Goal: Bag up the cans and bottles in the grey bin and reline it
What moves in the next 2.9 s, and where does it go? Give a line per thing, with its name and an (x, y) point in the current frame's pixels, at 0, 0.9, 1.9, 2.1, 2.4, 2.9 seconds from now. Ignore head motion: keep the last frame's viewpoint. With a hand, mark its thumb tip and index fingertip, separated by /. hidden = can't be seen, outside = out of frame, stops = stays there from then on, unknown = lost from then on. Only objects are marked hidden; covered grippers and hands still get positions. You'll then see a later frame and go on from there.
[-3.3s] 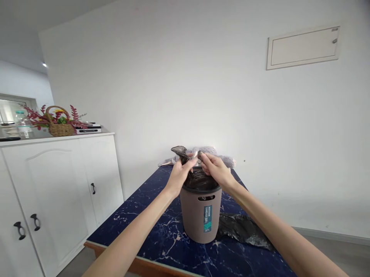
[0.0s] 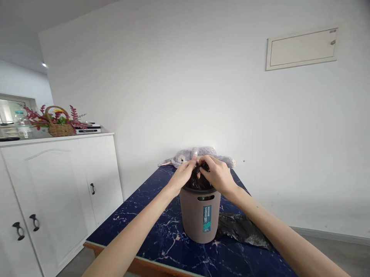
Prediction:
filled black trash bag: (200, 180) (198, 179) (243, 156) (245, 176) (235, 189) (246, 200)
left hand: (198, 159)/(203, 170) (184, 165)/(186, 170) (150, 211)/(152, 214) (152, 212)/(153, 215) (155, 213)/(156, 217) (156, 212)/(156, 216)
right hand: (204, 166)/(201, 166) (208, 178)/(208, 172) (269, 129)/(271, 131) (259, 148)/(263, 150) (245, 169)/(244, 170) (261, 189)/(264, 187)

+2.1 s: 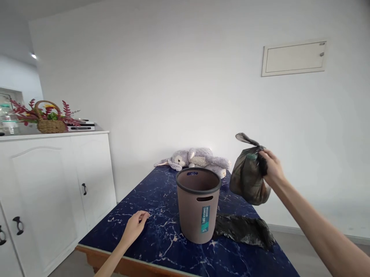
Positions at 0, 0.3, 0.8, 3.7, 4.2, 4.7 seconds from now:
filled black trash bag: (250, 176) (234, 189) (245, 201) stops
empty black bin liner: (243, 230) (243, 230) (243, 230) (221, 264) (176, 262) (180, 261)
right hand: (256, 150)/(259, 153) (241, 170)/(240, 171) (257, 190)/(259, 188) (243, 270)/(245, 250) unknown

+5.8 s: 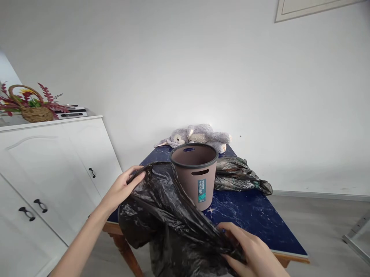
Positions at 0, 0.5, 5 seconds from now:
empty black bin liner: (173, 223) (169, 215) (205, 182)
left hand: (147, 173)/(149, 169) (154, 172)/(158, 164) (187, 207)/(172, 230)
right hand: (223, 252)/(215, 230) (185, 199)/(194, 215) unknown

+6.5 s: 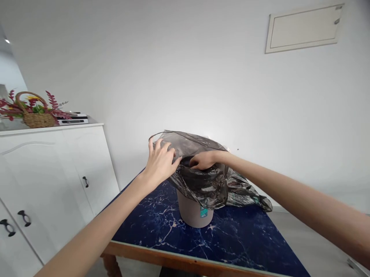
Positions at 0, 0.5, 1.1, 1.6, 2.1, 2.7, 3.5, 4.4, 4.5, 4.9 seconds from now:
empty black bin liner: (197, 169) (196, 180) (197, 177) (197, 179) (197, 183) (246, 213) (260, 199) stops
grey plastic bin: (195, 212) (195, 212) (195, 212) (195, 212) (197, 215) (240, 242) (250, 230) stops
left hand: (181, 158)/(176, 160) (177, 159)/(174, 150) (175, 157)/(170, 155) (168, 163)/(168, 156) (192, 207)/(171, 170) (161, 202)/(157, 199) (164, 210)/(163, 204) (164, 216)/(164, 206) stops
right hand: (187, 168)/(188, 168) (188, 173)/(187, 173) (198, 150)/(198, 157) (215, 161)/(208, 166) (213, 173)/(207, 164) (265, 222)/(261, 215) (224, 249)/(212, 247) (208, 225)/(206, 228) stops

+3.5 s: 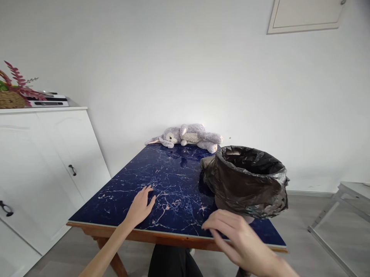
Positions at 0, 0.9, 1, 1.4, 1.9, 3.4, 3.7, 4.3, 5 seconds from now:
empty black bin liner: (249, 181) (249, 181) (249, 181) (249, 181) (249, 181) (251, 184) (250, 184) (242, 185) (181, 174)
grey plastic bin: (239, 209) (239, 209) (239, 209) (239, 209) (239, 209) (238, 210) (238, 211) (230, 211) (183, 201)
right hand: (213, 228)/(202, 228) (199, 208)/(196, 211) (199, 208)/(196, 211) (198, 208)/(195, 211) (199, 208)/(196, 211) (264, 205)/(260, 198) (262, 205)/(258, 199) (261, 207)/(257, 198) (204, 207)/(201, 200)

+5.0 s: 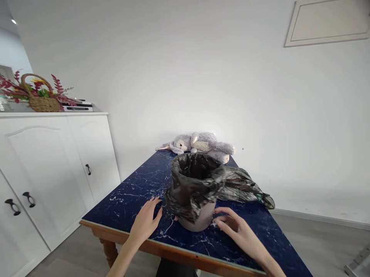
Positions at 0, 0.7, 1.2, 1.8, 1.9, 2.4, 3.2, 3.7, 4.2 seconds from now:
filled black trash bag: (240, 186) (234, 183) (225, 186) (227, 186) (226, 185) (230, 182) (234, 200) (235, 205) (234, 202)
empty black bin liner: (195, 182) (185, 164) stops
grey plastic bin: (197, 212) (190, 188) stops
left hand: (162, 209)/(163, 200) (170, 220)/(174, 218) (172, 214)/(176, 207) (190, 227)/(193, 228) (205, 225)/(208, 226) (226, 197)/(240, 198) (217, 172)/(219, 164) (218, 174)/(220, 166) (238, 235)/(250, 245)
right hand: (218, 221)/(213, 213) (255, 189)/(259, 186) (246, 210)/(244, 204) (228, 207)/(230, 212) (229, 206)/(232, 205) (228, 206)/(230, 211) (264, 241)/(263, 241) (221, 263)/(215, 260) (238, 233)/(229, 228)

